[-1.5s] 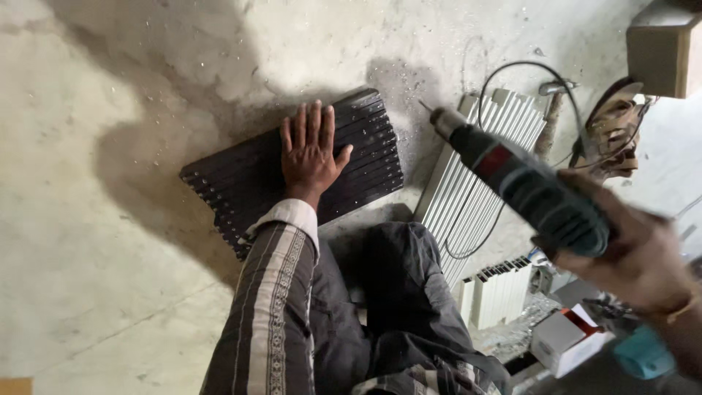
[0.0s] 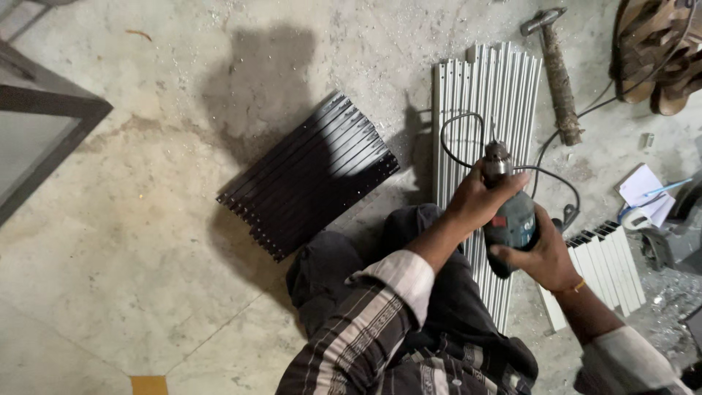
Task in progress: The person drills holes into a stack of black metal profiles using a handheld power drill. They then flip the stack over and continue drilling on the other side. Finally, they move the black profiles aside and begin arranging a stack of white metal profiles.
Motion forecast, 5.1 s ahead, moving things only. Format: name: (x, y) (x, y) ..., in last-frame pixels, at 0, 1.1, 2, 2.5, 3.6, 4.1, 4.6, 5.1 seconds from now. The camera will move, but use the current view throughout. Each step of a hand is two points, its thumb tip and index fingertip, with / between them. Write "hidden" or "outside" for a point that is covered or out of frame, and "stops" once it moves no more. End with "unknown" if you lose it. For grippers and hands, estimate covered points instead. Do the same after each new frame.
corded power drill: (508, 208) (576, 189) (540, 211) (540, 211) (540, 211) hidden hidden hidden
stack of black metal profiles: (308, 176) (304, 161) stops
left hand: (525, 181)/(512, 177) (349, 194)/(345, 153) (366, 34)/outside (371, 32)/outside unknown
right hand: (495, 252)/(519, 202) (551, 184)/(582, 176) (515, 162)/(536, 150) (568, 122)/(561, 122) (433, 235)/(468, 222) (433, 248)/(472, 222) (456, 323)/(447, 317) (428, 307)/(434, 305)

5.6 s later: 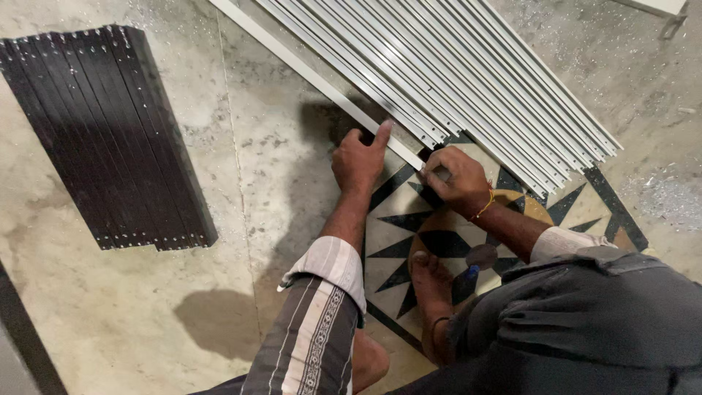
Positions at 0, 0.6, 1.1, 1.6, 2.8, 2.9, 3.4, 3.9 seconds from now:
white metal profile: (313, 80) (305, 86) (306, 92) (305, 94) (307, 89) (307, 91) (309, 91) (302, 93)
white metal profile: (335, 71) (331, 79) (330, 79) (317, 86) stops
white metal profile: hidden hidden hidden (336, 80) (325, 78) (325, 80) (328, 80) (319, 82)
white metal profile: hidden hidden hidden hidden (371, 68) (360, 77) (350, 74) (326, 77)
right hand: (424, 176)/(428, 170) (432, 169)/(430, 148) (426, 172)/(428, 155) (435, 172)/(438, 144) (441, 173)/(457, 137) (441, 166)/(449, 140) (438, 153)/(443, 131) (434, 153)/(432, 144)

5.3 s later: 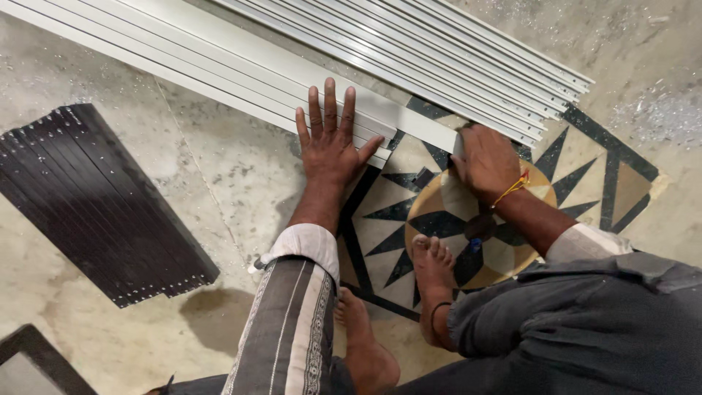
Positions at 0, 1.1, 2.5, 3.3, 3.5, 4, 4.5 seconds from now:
white metal profile: (291, 68) (249, 89) stops
white metal profile: hidden (291, 62) (259, 82) stops
white metal profile: hidden hidden (305, 82) (274, 70) stops
white metal profile: hidden hidden hidden hidden (291, 61) (309, 68) (263, 36)
left hand: (384, 138)/(352, 84) (387, 146)/(363, 87) (387, 143)/(364, 84) (386, 142)/(363, 76) (386, 142)/(362, 77) (387, 144)/(363, 78) (386, 143)/(378, 58)
right hand: (452, 157)/(461, 130) (432, 150)/(447, 115) (434, 150)/(447, 109) (438, 138)/(452, 94) (434, 159)/(446, 115) (432, 128)/(461, 91) (436, 129)/(452, 82)

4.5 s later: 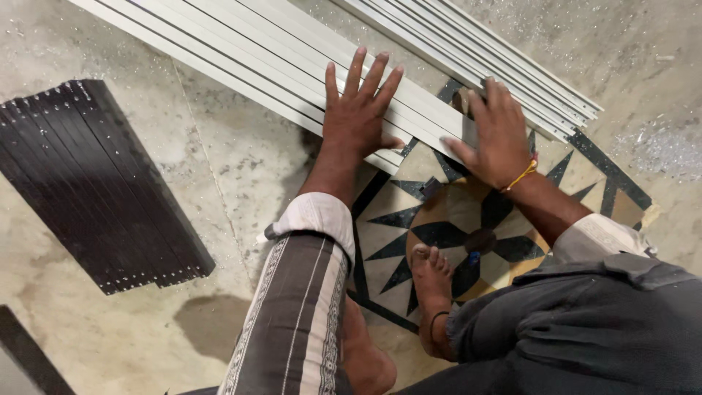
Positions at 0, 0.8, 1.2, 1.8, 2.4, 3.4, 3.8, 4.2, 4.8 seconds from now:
white metal profile: hidden (357, 35) (347, 29) (327, 16) stops
white metal profile: hidden hidden hidden outside (342, 7) (336, 10) stops
right hand: (452, 141)/(474, 97) (453, 128)/(471, 82) (439, 132)/(467, 84) (451, 124)/(469, 83) (456, 109)/(486, 85) (479, 106)/(502, 72) (475, 101)/(500, 76) (482, 97)/(481, 83) (510, 76)/(515, 72)

